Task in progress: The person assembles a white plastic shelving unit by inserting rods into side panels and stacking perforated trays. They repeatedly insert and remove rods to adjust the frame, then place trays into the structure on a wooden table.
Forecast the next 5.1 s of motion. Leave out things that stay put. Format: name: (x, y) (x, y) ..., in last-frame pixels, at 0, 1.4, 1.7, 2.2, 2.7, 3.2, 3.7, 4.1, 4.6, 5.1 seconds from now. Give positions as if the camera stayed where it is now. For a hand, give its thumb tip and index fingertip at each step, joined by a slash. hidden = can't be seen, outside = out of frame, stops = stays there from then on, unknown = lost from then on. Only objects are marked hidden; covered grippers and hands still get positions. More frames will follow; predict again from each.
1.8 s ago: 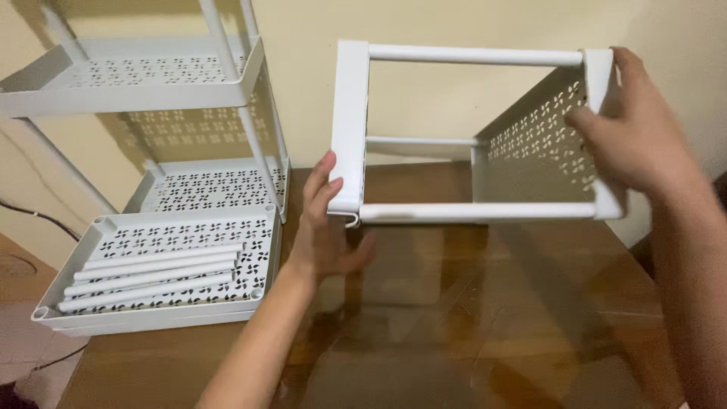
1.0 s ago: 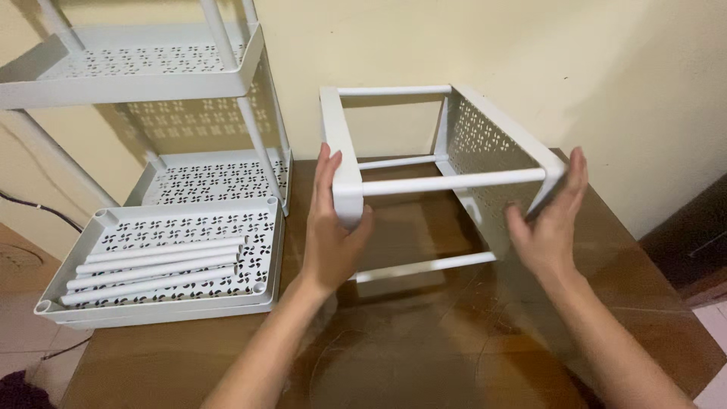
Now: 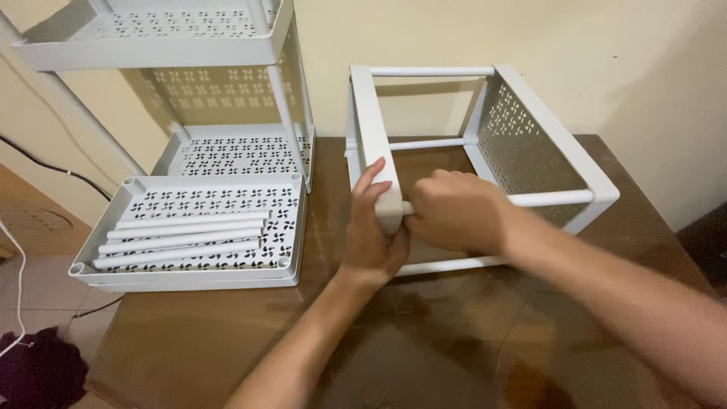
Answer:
white perforated tray with hooks: (370, 159) (376, 158) (370, 167) (360, 115) (341, 130) (341, 138) (345, 125) (347, 121) (350, 113) (347, 113)
white perforated tray: (536, 148) (536, 148) (536, 148) (546, 96) (553, 116) (560, 127) (570, 118) (570, 118) (575, 122) (577, 128)
white plastic rod: (432, 72) (432, 72) (432, 72) outside (482, 26) (492, 95) (505, 94) (507, 96) (515, 104) (518, 107)
white plastic rod: (427, 143) (427, 143) (427, 143) (435, 53) outside (444, 12) (446, 10) (446, 10) (451, 21) (456, 16)
left hand: (401, 217)/(388, 183) (407, 231)/(382, 179) (365, 124)/(334, 124) (387, 158)/(360, 108) (368, 211)/(348, 166) (371, 213)/(333, 163) (377, 131)/(332, 59) (377, 137)/(343, 75) (379, 141)/(345, 77) (373, 146)/(348, 87)
right hand: (416, 214)/(434, 222) (454, 191)/(453, 174) (570, 121)/(613, 102) (556, 155)/(568, 131) (517, 209)/(554, 166) (520, 204)/(613, 162) (383, 118)/(393, 92) (399, 127)/(415, 132) (394, 131)/(416, 93) (392, 148)/(430, 156)

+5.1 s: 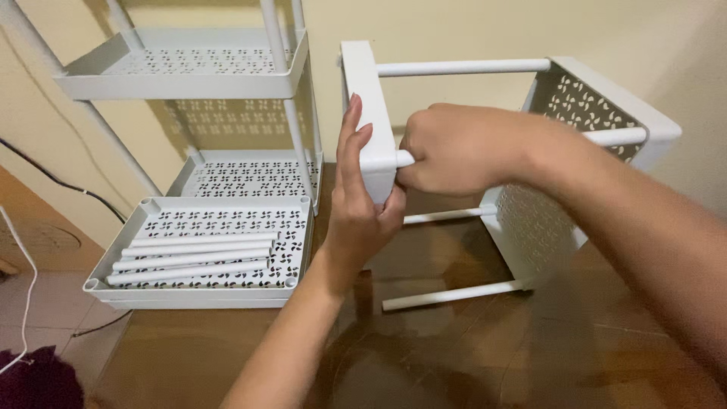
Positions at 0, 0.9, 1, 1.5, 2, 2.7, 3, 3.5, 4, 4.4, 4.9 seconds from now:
white perforated tray with hooks: (366, 148) (369, 148) (365, 145) (366, 146) (342, 141) (387, 158) (424, 188) (381, 226) (454, 224) (448, 230) (444, 230)
white perforated tray: (574, 165) (569, 174) (571, 171) (574, 158) (583, 162) (601, 147) (607, 152) stops
white plastic rod: (520, 147) (525, 153) (520, 151) (527, 149) (523, 145) (556, 107) (558, 100) stops
white plastic rod: (463, 67) (468, 72) (464, 72) (461, 68) (468, 67) (517, 49) (531, 48) (531, 48) (531, 48) hidden hidden
left hand: (387, 177)/(369, 126) (394, 180)/(371, 133) (394, 176)/(367, 129) (388, 187)/(376, 140) (367, 181)/(341, 135) (391, 230)/(361, 190) (385, 237)/(360, 206) (313, 238)/(316, 198) (359, 219)/(372, 202) (393, 282)/(392, 241) (383, 271)/(387, 241)
right hand: (406, 180)/(440, 187) (415, 187)/(462, 193) (417, 180)/(429, 185) (420, 187)/(443, 192) (401, 177)/(406, 141) (463, 129)/(456, 86) (487, 153)/(482, 112) (466, 236)/(446, 207) (453, 263)/(446, 241) (446, 277)/(438, 244) (445, 279)/(437, 262)

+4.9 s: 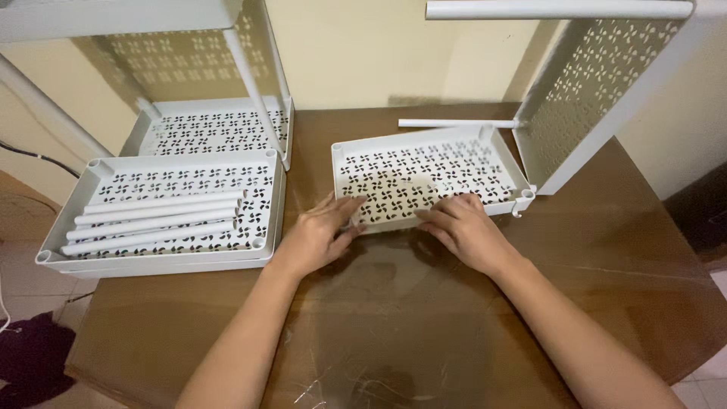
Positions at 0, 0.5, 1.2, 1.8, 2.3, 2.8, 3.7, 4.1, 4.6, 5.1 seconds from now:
white perforated tray with hooks: (426, 180) (421, 177) (413, 180) (413, 175) (412, 174) (411, 173) (403, 170) (231, 211) (154, 208) (160, 205)
left hand: (361, 227)/(363, 195) (371, 213)/(361, 184) (367, 228)/(350, 192) (365, 213)/(339, 181) (367, 215)/(342, 185) (368, 216)/(341, 181) (324, 187)/(284, 151) (84, 239)/(55, 200) (27, 238)/(7, 205) (40, 233)/(20, 207)
right hand: (429, 232)/(420, 214) (425, 238)/(416, 219) (480, 232)/(493, 172) (492, 219)/(493, 196) (491, 218)/(492, 188) (475, 172)/(505, 143) (515, 182)/(501, 191) (361, 225)/(374, 240) (245, 202)/(262, 202) (246, 206)/(261, 205)

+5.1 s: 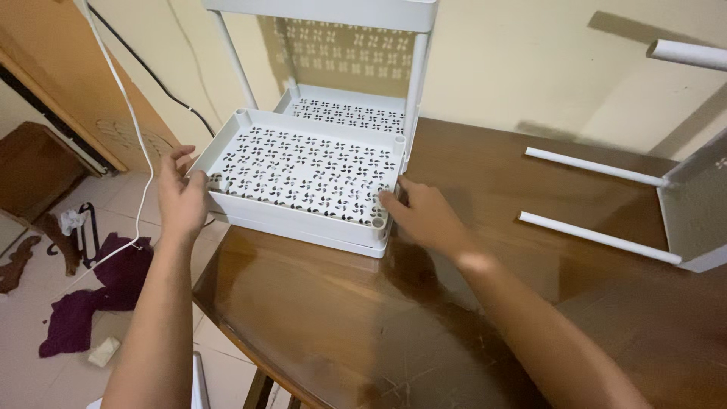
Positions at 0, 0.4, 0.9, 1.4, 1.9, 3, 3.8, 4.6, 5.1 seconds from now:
white perforated tray: (699, 204) (699, 204) (699, 204) (699, 204) (699, 204) (699, 204) outside outside outside
white plastic rod: (695, 55) (695, 55) (695, 55) (695, 55) (695, 55) (695, 55) (651, 76) (511, 114) (503, 111)
left hand: (200, 174)/(191, 149) (202, 173)/(193, 156) (198, 171)/(200, 170) (199, 177)/(209, 185) (202, 178)/(209, 184) (238, 191)/(189, 168) (569, 262)/(584, 230) outside outside/(713, 94)
right hand: (383, 194)/(389, 196) (382, 197)/(388, 201) (386, 192)/(391, 186) (387, 193)/(388, 185) (388, 195)/(407, 170) (421, 209)/(437, 178) (588, 256)/(588, 233) outside outside

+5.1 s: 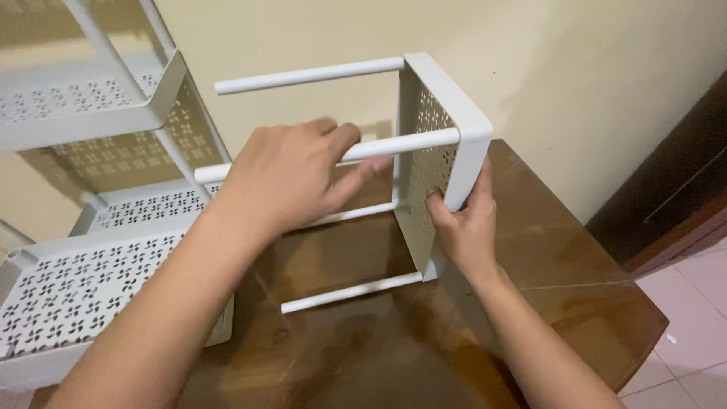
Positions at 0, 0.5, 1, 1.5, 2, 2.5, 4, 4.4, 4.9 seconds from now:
white perforated tray: (437, 159) (441, 159) (441, 159) (442, 159) (437, 160) (420, 161) (413, 174) (400, 200) (408, 194)
white plastic rod: (327, 156) (326, 162) (329, 167) (329, 162) (326, 180) (168, 227) (125, 246) stops
white plastic rod: (309, 75) (310, 84) (306, 85) (312, 82) (305, 84) (298, 86) (291, 130) (303, 167) (323, 233)
left hand: (380, 162)/(350, 139) (372, 169)/(343, 156) (371, 180)/(356, 146) (368, 173)/(357, 141) (370, 170)/(336, 176) (196, 233)/(184, 216) (311, 147)/(284, 114) (330, 177)/(312, 154) (334, 235)/(331, 221)
right hand: (435, 192)/(465, 146) (436, 198)/(468, 152) (438, 192)/(467, 151) (434, 193)/(466, 152) (431, 197)/(466, 152) (426, 194)/(460, 159) (424, 241)/(438, 217) (477, 230)/(462, 192) (414, 243)/(448, 185)

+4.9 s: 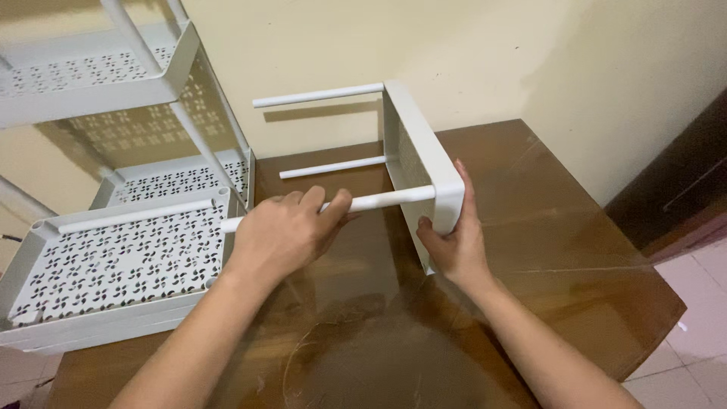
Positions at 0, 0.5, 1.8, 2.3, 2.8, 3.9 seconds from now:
left hand: (341, 211)/(338, 197) (364, 208)/(343, 182) (376, 218)/(358, 209) (375, 215)/(373, 215) (357, 228)/(347, 224) (351, 223)/(326, 220)

